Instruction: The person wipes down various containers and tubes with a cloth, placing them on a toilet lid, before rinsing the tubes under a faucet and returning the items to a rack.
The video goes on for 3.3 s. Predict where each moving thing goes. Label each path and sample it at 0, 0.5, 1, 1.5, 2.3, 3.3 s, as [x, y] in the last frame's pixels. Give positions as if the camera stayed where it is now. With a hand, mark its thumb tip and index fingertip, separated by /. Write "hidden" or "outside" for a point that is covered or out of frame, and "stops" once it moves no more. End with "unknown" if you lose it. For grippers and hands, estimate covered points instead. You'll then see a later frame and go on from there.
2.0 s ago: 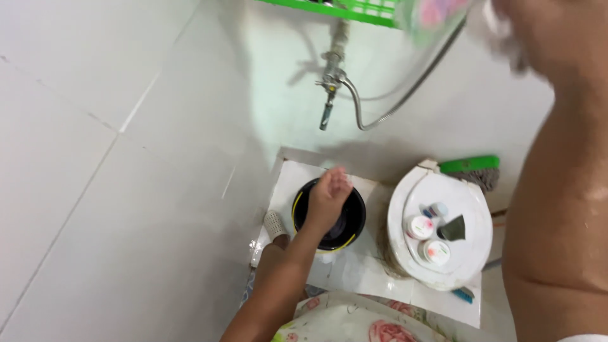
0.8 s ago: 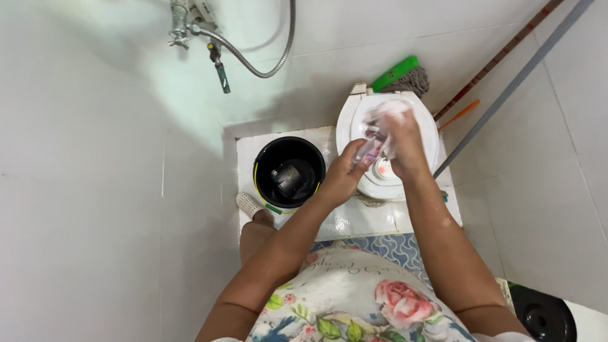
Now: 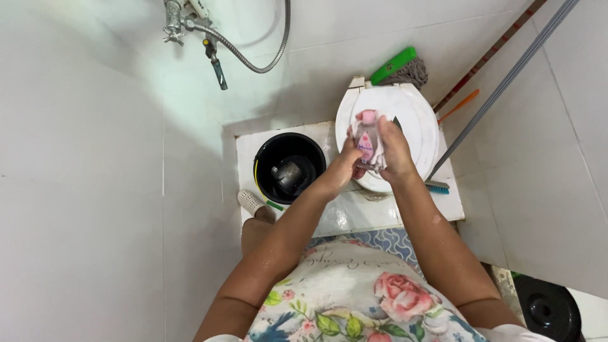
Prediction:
small clear bottle with pink cap: [366, 143] [356, 144] [356, 150] [344, 153] [369, 182] [403, 152]
white cloth: [377, 152] [363, 149] [359, 161] [361, 148] [384, 180] [409, 159]
left hand: [360, 148]/[363, 146] [345, 140]/[355, 148] [347, 141]/[354, 142] [334, 143]/[350, 142] [366, 198]/[357, 176] [327, 221]/[322, 214]
right hand: [388, 117]/[362, 120] [381, 122]/[358, 132] [373, 139]/[349, 136] [377, 134]/[354, 133] [377, 181]/[378, 177] [401, 163]/[411, 147]

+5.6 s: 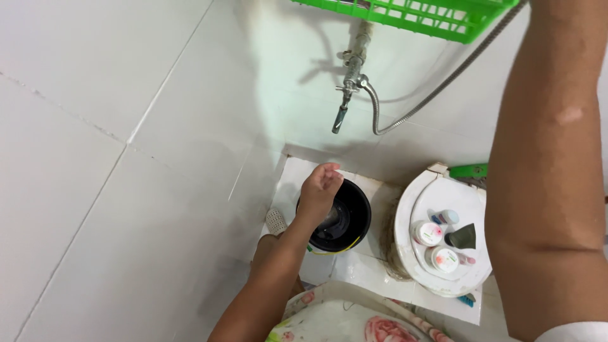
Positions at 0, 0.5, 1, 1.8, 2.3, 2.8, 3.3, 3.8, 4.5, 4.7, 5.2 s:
white cloth: hidden [429, 219] [394, 253] [346, 123] [345, 122] [344, 120] [336, 165] [327, 157] [329, 164] [327, 170] [335, 163]
black face wash tube: hidden [401, 195] [390, 219] [295, 178] [318, 151] [335, 144] [329, 146] [324, 152] [309, 162] [309, 163] [322, 157]
left hand: [341, 178]/[338, 167] [388, 203]/[394, 194] [378, 226]/[384, 224] [297, 184]/[299, 184] [315, 156]/[319, 158] [333, 149]/[338, 149] [325, 156]/[325, 153] [324, 158]/[333, 154] [312, 167]/[314, 168] [313, 168]/[315, 170] [322, 158]/[325, 164]

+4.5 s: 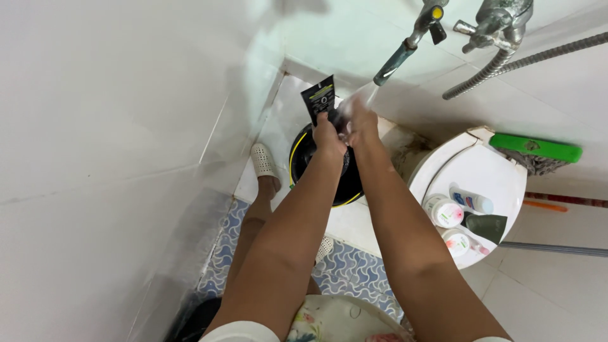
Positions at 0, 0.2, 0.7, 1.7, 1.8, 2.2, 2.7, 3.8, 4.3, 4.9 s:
white cloth: [347, 116] [343, 124] [360, 122] [362, 129] [358, 133] [436, 60] [419, 52] hidden [441, 263] [457, 259]
black face wash tube: [322, 105] [320, 104] [340, 103] [351, 116] [348, 116] [351, 127] [350, 137] [395, 228] [424, 242] [412, 228]
black faucet lever with yellow cap: [437, 26] [437, 26] [437, 26] [437, 26] [437, 26] [438, 38] [422, 39] hidden hidden hidden
left hand: [324, 112]/[325, 113] [324, 112]/[325, 115] [339, 105]/[339, 112] [359, 119]/[353, 124] [353, 118]/[348, 120] [347, 117]/[348, 128] [347, 121]/[350, 132] [414, 220]/[400, 218] [431, 231]/[432, 234] [418, 221]/[420, 215]
right hand: [356, 97]/[347, 105] [344, 103]/[344, 103] [352, 110]/[361, 97] [353, 131]/[357, 121] [351, 134]/[357, 122] [423, 53]/[453, 41] [408, 39]/[417, 46] [412, 239]/[418, 221] [464, 253]/[447, 236] [480, 258]/[476, 244]

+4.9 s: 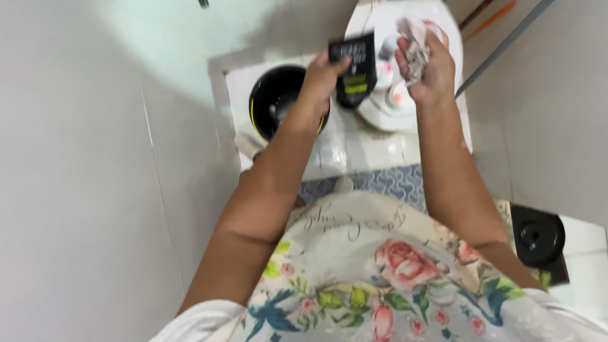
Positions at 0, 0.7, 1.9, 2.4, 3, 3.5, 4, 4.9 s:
white cloth: [414, 52] [381, 57] [449, 155] [467, 192] [473, 187] [460, 188] [456, 177] [441, 165]
black face wash tube: [353, 68] [358, 55] [397, 129] [438, 157] [432, 154] [435, 155] [442, 147] [425, 141]
left hand: [349, 57]/[350, 52] [364, 30]/[360, 40] [392, 97]/[404, 122] [442, 128]/[440, 154] [435, 122]/[434, 150] [441, 126]/[437, 151] [445, 133]/[447, 143] [426, 131]/[430, 140]
right hand: [428, 28]/[417, 22] [367, 51]/[365, 53] [450, 139]/[448, 138] [463, 176]/[462, 182] [468, 175]/[465, 183] [470, 180]/[463, 189] [457, 174]/[460, 165] [447, 151]/[442, 157]

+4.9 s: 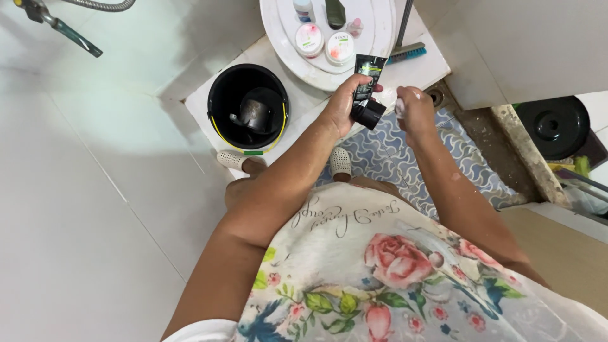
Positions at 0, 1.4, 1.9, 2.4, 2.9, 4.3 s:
white cloth: [400, 106] [308, 80] hidden hidden hidden [182, 94]
black face wash tube: [368, 90] [287, 62] [282, 9] [298, 6] [255, 20] [255, 20]
left hand: [367, 78]/[377, 85] [267, 101]/[275, 110] [250, 137]/[259, 141] [238, 139]/[245, 143] [253, 123]/[261, 127] [167, 91]/[177, 91]
right hand: [401, 89]/[398, 98] [291, 94]/[301, 78] [275, 38]/[294, 24] [286, 27]/[313, 19] [278, 37]/[312, 29] [170, 100]/[174, 84]

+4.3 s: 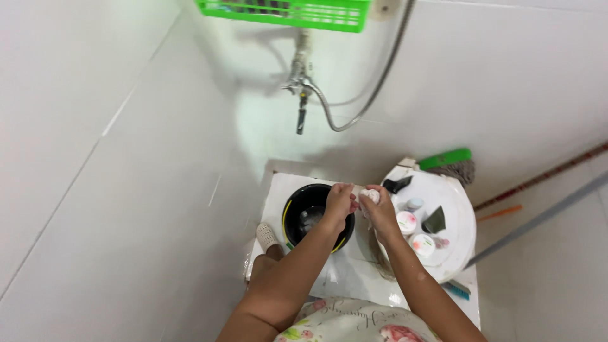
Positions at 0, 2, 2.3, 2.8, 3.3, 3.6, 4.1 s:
white cloth: [369, 198] [333, 182] [335, 216] [318, 253] [328, 242] [331, 231] [326, 228]
white jar with pink flower lid: [405, 223] [405, 223] [405, 223] [395, 228] [381, 227] [400, 143] [320, 2]
left hand: [351, 185]/[351, 188] [283, 69]/[269, 59] [344, 210]/[336, 201] [322, 247]/[323, 240] [334, 235]/[333, 232] [333, 213]/[335, 215] [327, 213]/[328, 211]
right hand: [361, 195]/[366, 188] [329, 189]/[331, 171] [332, 230]/[341, 210] [377, 234]/[407, 226] [368, 232]/[395, 224] [388, 167]/[433, 146] [323, 1]/[336, 6]

